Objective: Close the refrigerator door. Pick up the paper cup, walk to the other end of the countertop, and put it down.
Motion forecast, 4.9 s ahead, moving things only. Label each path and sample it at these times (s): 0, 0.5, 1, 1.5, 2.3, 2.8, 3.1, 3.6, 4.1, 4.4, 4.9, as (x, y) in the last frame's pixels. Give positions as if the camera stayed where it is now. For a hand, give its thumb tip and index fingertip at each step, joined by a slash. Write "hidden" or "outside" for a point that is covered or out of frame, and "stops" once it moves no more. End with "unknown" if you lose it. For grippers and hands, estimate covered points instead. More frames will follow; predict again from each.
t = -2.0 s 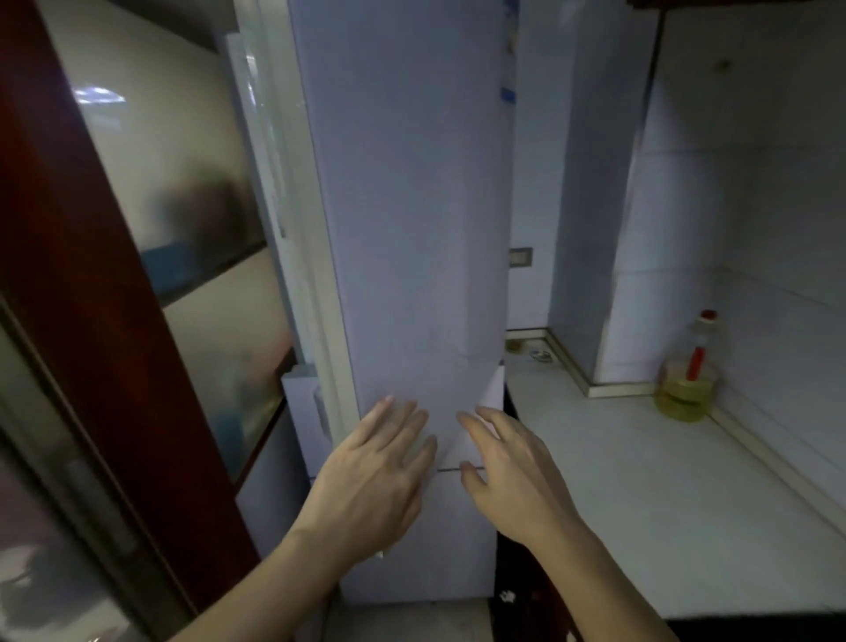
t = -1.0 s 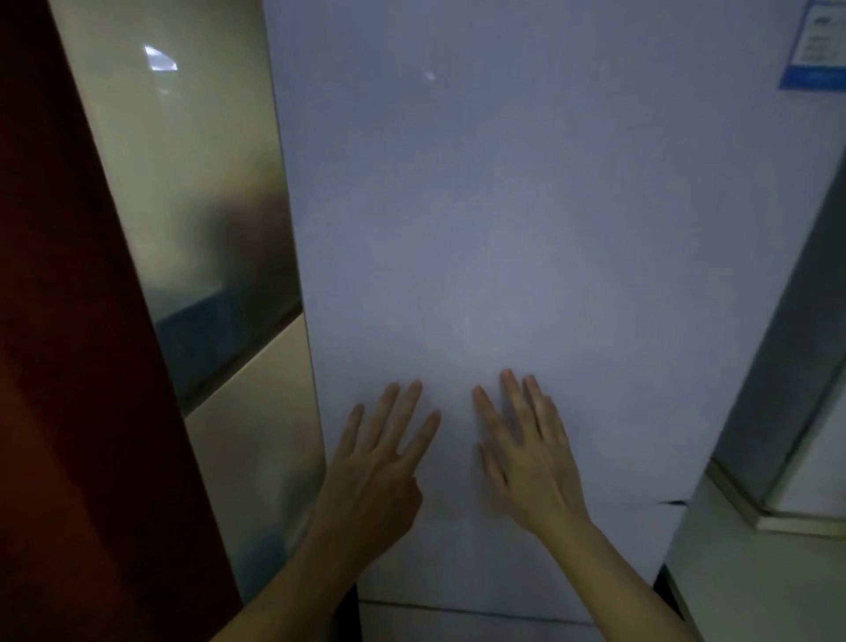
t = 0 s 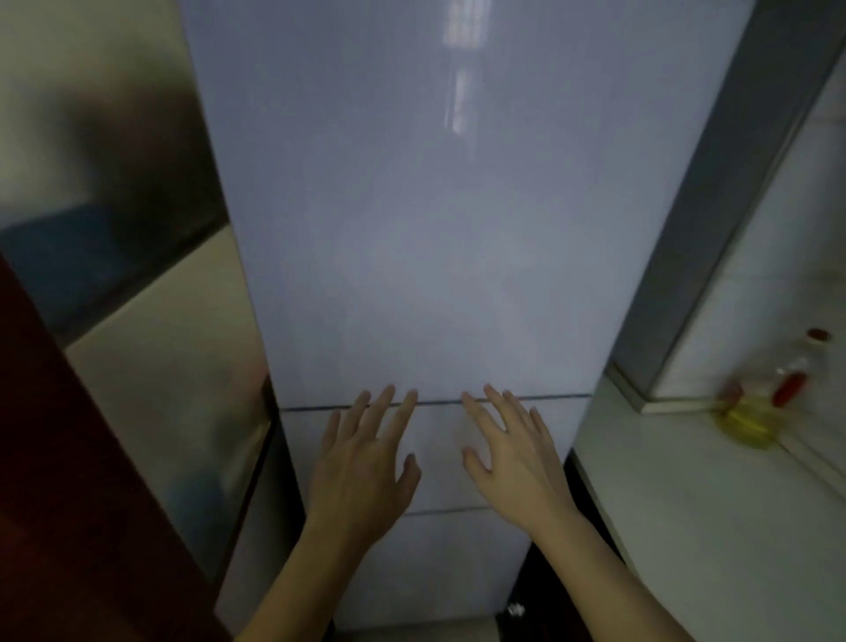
left hand: (413, 460)/(407, 393) (649, 550)/(638, 491) outside outside unknown
right hand: (467, 449)/(469, 393) (683, 585)/(690, 524) outside outside unknown

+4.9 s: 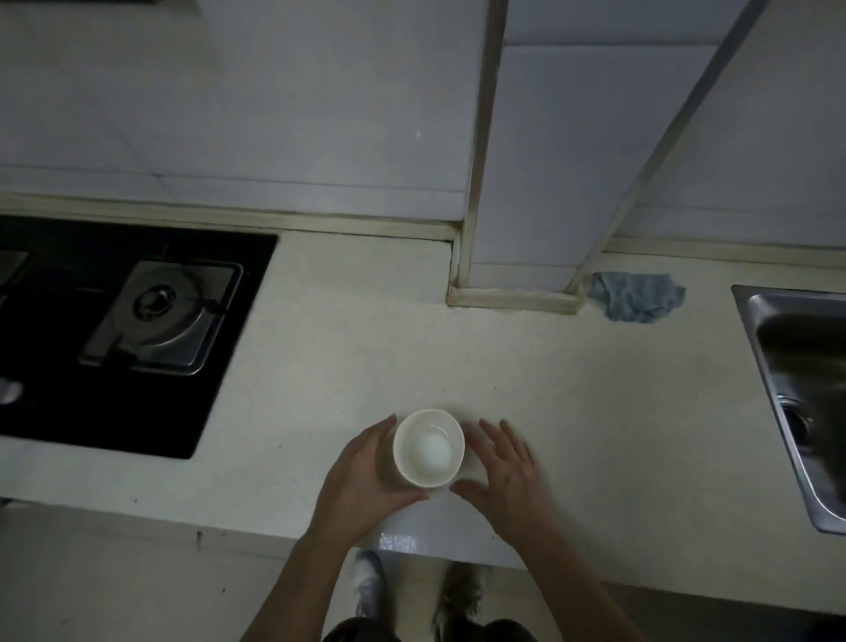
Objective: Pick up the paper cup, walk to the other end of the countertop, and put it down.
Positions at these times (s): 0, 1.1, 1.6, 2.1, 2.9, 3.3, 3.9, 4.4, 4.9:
white paper cup with orange logo: (430, 450) (405, 390) (326, 337) (89, 493) outside outside outside outside outside
left hand: (437, 502)/(399, 418) (416, 443)/(389, 372) (331, 405)/(285, 317) (112, 577)/(3, 508) outside unknown
right hand: (451, 483)/(467, 435) (406, 444)/(428, 405) (324, 410)/(340, 366) (147, 568)/(158, 491) outside outside outside outside outside

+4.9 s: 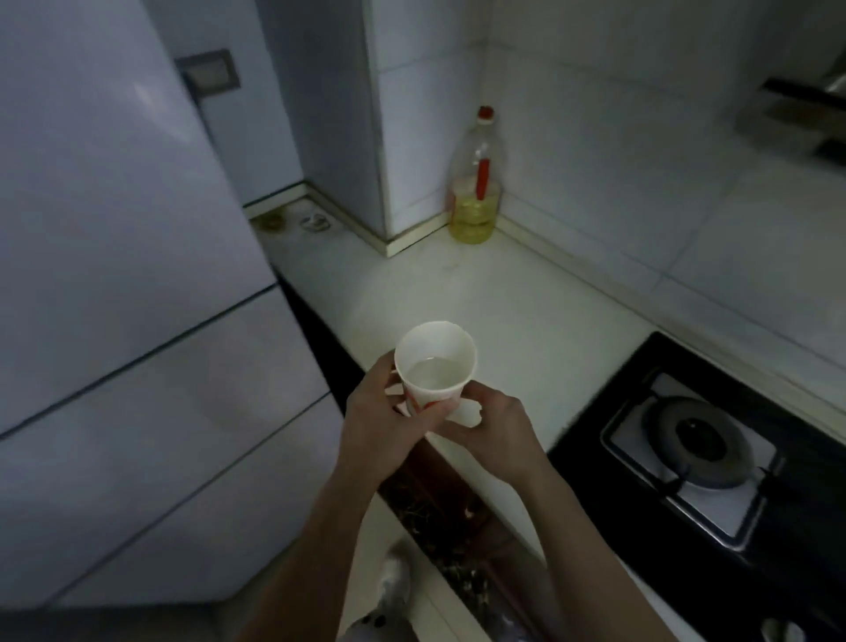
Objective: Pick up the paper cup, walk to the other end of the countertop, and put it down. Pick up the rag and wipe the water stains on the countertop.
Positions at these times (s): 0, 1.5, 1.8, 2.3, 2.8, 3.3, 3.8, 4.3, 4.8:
white paper cup with orange logo: (435, 365) (516, 356) (515, 353) (515, 346) (515, 346) (515, 346) hidden hidden hidden
left hand: (454, 405)/(416, 351) (513, 377)/(507, 339) (514, 376)/(506, 333) (518, 347)/(520, 289) (640, 364)/(657, 313) (731, 486)/(755, 439) outside outside unknown
right hand: (431, 426)/(439, 395) (507, 392)/(519, 384) (505, 382)/(526, 372) (533, 358)/(565, 325) (623, 431)/(677, 389) (730, 511)/(815, 493) outside outside unknown

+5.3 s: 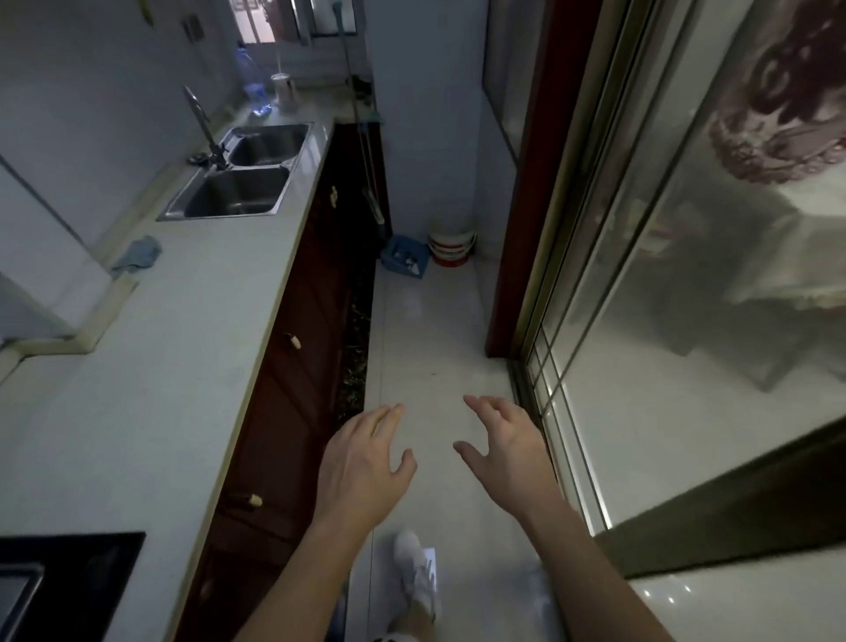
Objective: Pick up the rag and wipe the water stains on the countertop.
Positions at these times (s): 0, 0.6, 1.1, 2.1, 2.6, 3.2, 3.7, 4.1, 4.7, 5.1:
blue-grey rag: (139, 254) (139, 254) (139, 254) (139, 254) (139, 254) (130, 252) (179, 278) (181, 290) (186, 334) (121, 376)
left hand: (407, 453)/(396, 413) (366, 267)/(359, 251) (304, 223)/(292, 215) (170, 288)/(146, 298) (181, 302)/(136, 322) (192, 302)/(144, 329) (196, 307)/(143, 331) (181, 338)/(140, 375) (167, 369)/(131, 385) (159, 422)/(121, 413)
right hand: (456, 448)/(469, 400) (403, 261)/(408, 237) (331, 221)/(327, 204) (176, 262)/(148, 253) (165, 253)/(145, 247) (134, 265)/(111, 261) (199, 284)/(172, 289) (170, 299)/(159, 284) (190, 340)/(161, 340) (121, 387)/(91, 380)

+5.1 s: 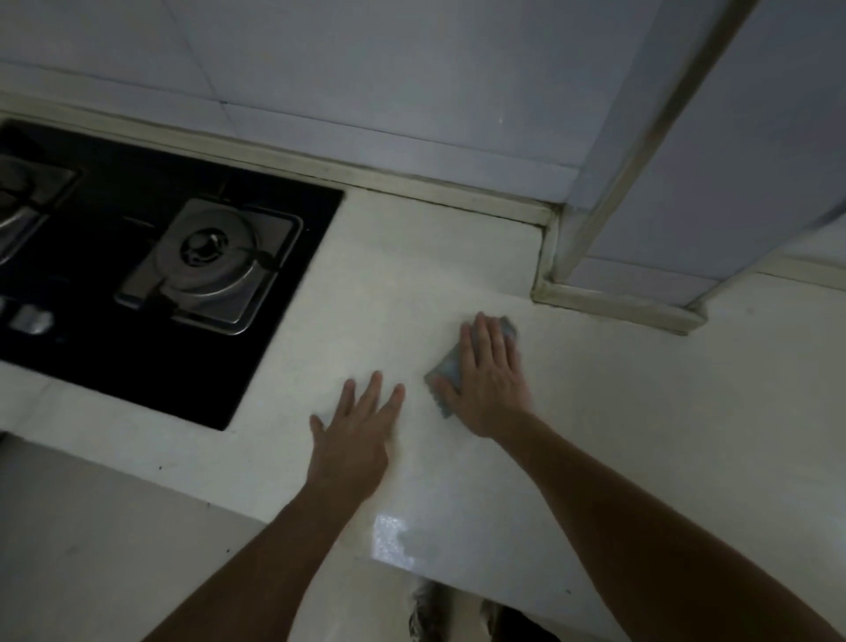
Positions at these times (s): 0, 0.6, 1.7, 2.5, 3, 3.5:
blue-grey rag: (471, 364) (475, 410) (787, 546) (620, 483) (784, 412) (768, 304)
left hand: (372, 431)/(398, 381) (409, 436)/(397, 382) (530, 516)/(499, 460) (518, 517)/(501, 459) (602, 470)/(573, 402) (601, 479)/(561, 418)
right hand: (436, 375)/(472, 326) (433, 415)/(484, 368) (741, 524)/(814, 517) (599, 499)/(620, 434) (751, 407)/(796, 372) (737, 281)/(799, 285)

